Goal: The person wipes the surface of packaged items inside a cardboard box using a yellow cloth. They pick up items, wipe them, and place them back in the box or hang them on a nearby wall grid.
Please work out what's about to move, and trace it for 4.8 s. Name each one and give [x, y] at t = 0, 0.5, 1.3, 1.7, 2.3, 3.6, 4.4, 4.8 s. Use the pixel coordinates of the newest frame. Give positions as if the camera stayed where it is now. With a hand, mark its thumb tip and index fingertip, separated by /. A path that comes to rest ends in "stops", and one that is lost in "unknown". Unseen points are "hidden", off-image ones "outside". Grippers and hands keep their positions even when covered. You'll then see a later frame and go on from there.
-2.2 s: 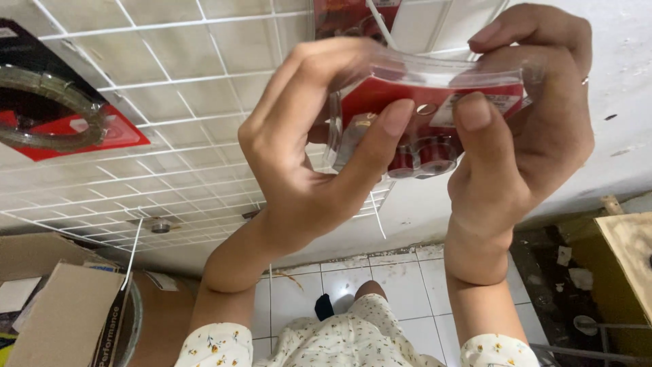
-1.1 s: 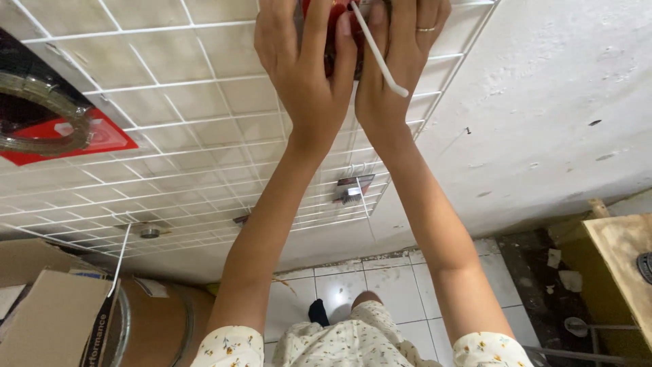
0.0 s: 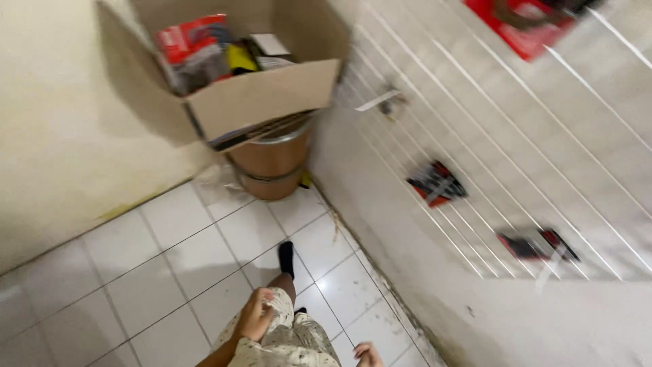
yellow cloth with black trim: [240, 57] [240, 57] [240, 57] [144, 64] [95, 107] [167, 128] [73, 77] [66, 76]
left hand: [271, 298]/[269, 289] [140, 242]/[142, 235] outside outside [52, 86]/outside [96, 109]/[59, 45] [30, 89]/[29, 72] [31, 93]/[19, 67]
right hand: [368, 344]/[359, 349] [257, 239]/[242, 240] outside [126, 39]/[152, 46] [98, 78]/[87, 67] [143, 95]/[130, 92] [80, 72]/[64, 58] [61, 104]/[36, 87]

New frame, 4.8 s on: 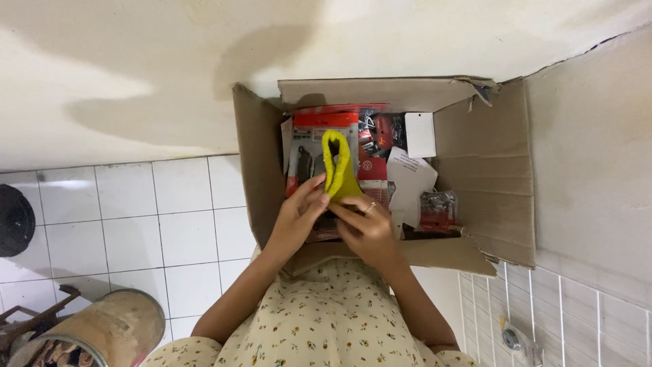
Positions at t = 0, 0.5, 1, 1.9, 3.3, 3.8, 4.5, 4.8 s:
yellow cloth with black trim: [339, 171] [338, 206] [359, 200] [325, 186] [353, 212] [355, 205] [421, 175] [401, 193]
red blister pack of metal rollers: [383, 133] [383, 133] [383, 133] [383, 133] [379, 114] [382, 113] [384, 149] [359, 174]
left hand: [325, 203]/[324, 176] [325, 213]/[334, 194] [333, 226]/[337, 197] [326, 217]/[323, 183] [373, 128]/[385, 122] [374, 130]/[388, 124] [383, 124]/[391, 115] [352, 142]/[365, 135]
right hand: [340, 219]/[334, 207] [368, 212]/[372, 197] [396, 198]/[407, 176] [332, 230]/[335, 187] [351, 221]/[348, 196] [353, 215]/[351, 195] [435, 172]/[436, 154] [386, 194]/[401, 168]

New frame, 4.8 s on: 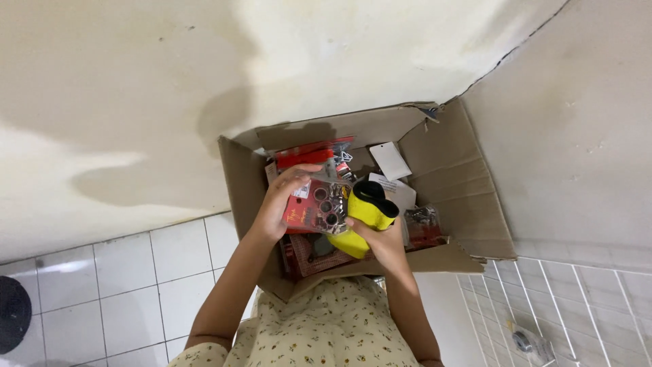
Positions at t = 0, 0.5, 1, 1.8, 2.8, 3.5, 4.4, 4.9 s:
yellow cloth with black trim: [365, 218] [343, 232] [325, 248] [329, 247] [335, 217] [303, 261] [296, 251] [318, 227]
red blister pack of metal rollers: [316, 207] [292, 201] [292, 199] [290, 202] [305, 219] [282, 197] [301, 203] [287, 205]
left hand: [306, 179]/[319, 171] [253, 199]/[303, 165] [248, 194]/[304, 167] [252, 184]/[305, 163] [287, 184]/[329, 185] [252, 188]/[302, 168] [270, 191]/[317, 178] [269, 195]/[309, 174]
right hand: [349, 222]/[359, 195] [335, 226]/[345, 202] [323, 226]/[328, 208] [323, 230]/[327, 213] [330, 218]/[324, 202] [297, 252]/[296, 237] [301, 226]/[300, 209] [305, 219]/[303, 201]

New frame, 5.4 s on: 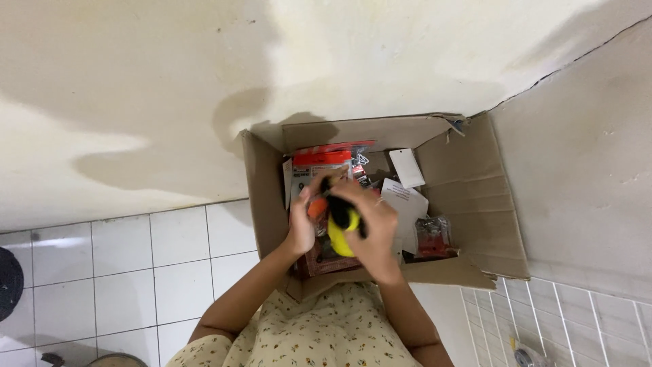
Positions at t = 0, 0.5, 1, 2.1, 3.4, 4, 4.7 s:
yellow cloth with black trim: [342, 222] [350, 227] [348, 228] [340, 255] [347, 222] [319, 240] [317, 246]
red blister pack of metal rollers: [321, 207] [326, 218] [326, 221] [315, 196] [326, 202] [303, 195] [336, 199]
left hand: [300, 187]/[338, 173] [315, 186]/[349, 188] [315, 185]/[338, 193] [292, 184]/[332, 158] [308, 195]/[334, 164] [289, 202]/[301, 154] [292, 197]/[347, 170]
right hand: [339, 198]/[340, 185] [343, 217]/[332, 206] [345, 217]/[337, 199] [330, 237]/[338, 226] [347, 194]/[354, 187] [315, 232]/[314, 215] [323, 247]/[317, 224]

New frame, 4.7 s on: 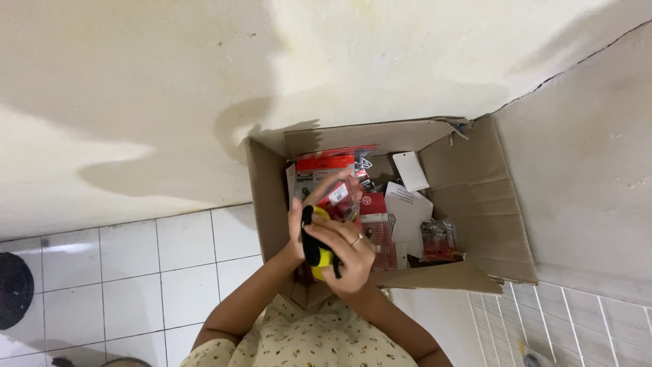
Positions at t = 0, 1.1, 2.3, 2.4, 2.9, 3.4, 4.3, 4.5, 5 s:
yellow cloth with black trim: [319, 248] [348, 244] [338, 237] [332, 249] [350, 214] [331, 235] [350, 228] [340, 212] [339, 247]
red blister pack of metal rollers: [337, 201] [327, 204] [332, 207] [334, 208] [325, 216] [331, 201] [320, 203] [320, 207] [311, 193]
left hand: [293, 198]/[347, 171] [298, 178]/[341, 160] [312, 175]/[352, 180] [309, 173]/[353, 179] [304, 180]/[350, 177] [301, 183]/[345, 173] [297, 181]/[330, 158] [304, 176]/[337, 162] [278, 171]/[314, 150]
right hand: [324, 248]/[318, 226] [350, 229]/[351, 217] [341, 226]/[331, 218] [330, 235]/[322, 232] [345, 214]/[336, 196] [328, 233]/[322, 210] [342, 209]/[347, 194] [338, 213]/[336, 190] [333, 235]/[333, 218]

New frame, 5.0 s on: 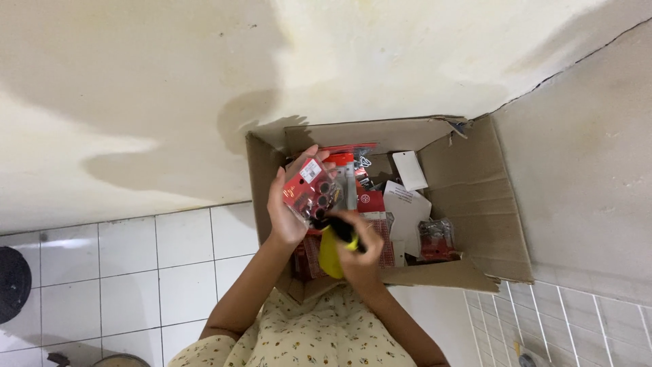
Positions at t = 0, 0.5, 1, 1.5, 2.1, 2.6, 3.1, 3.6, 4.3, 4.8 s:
yellow cloth with black trim: [338, 245] [368, 232] [356, 224] [344, 243] [345, 251] [327, 244] [330, 226] [330, 228] [336, 226] [320, 248]
red blister pack of metal rollers: [312, 191] [333, 180] [308, 193] [314, 196] [317, 197] [324, 194] [332, 190] [324, 187] [318, 196] [312, 195]
left hand: [279, 167]/[316, 147] [295, 175]/[317, 154] [270, 170]/[321, 145] [282, 179]/[330, 155] [279, 174]/[333, 154] [282, 167]/[349, 165] [301, 175]/[354, 174] [294, 184]/[342, 167] [290, 188]/[345, 166] [281, 181]/[334, 164]
right hand: [333, 233]/[333, 216] [366, 223]/[372, 205] [346, 210]/[352, 191] [337, 226]/[340, 206] [327, 246]/[329, 219] [317, 241]/[316, 214] [320, 221]/[316, 196] [324, 211]/[327, 187] [328, 206]/[334, 190] [307, 229]/[311, 214]

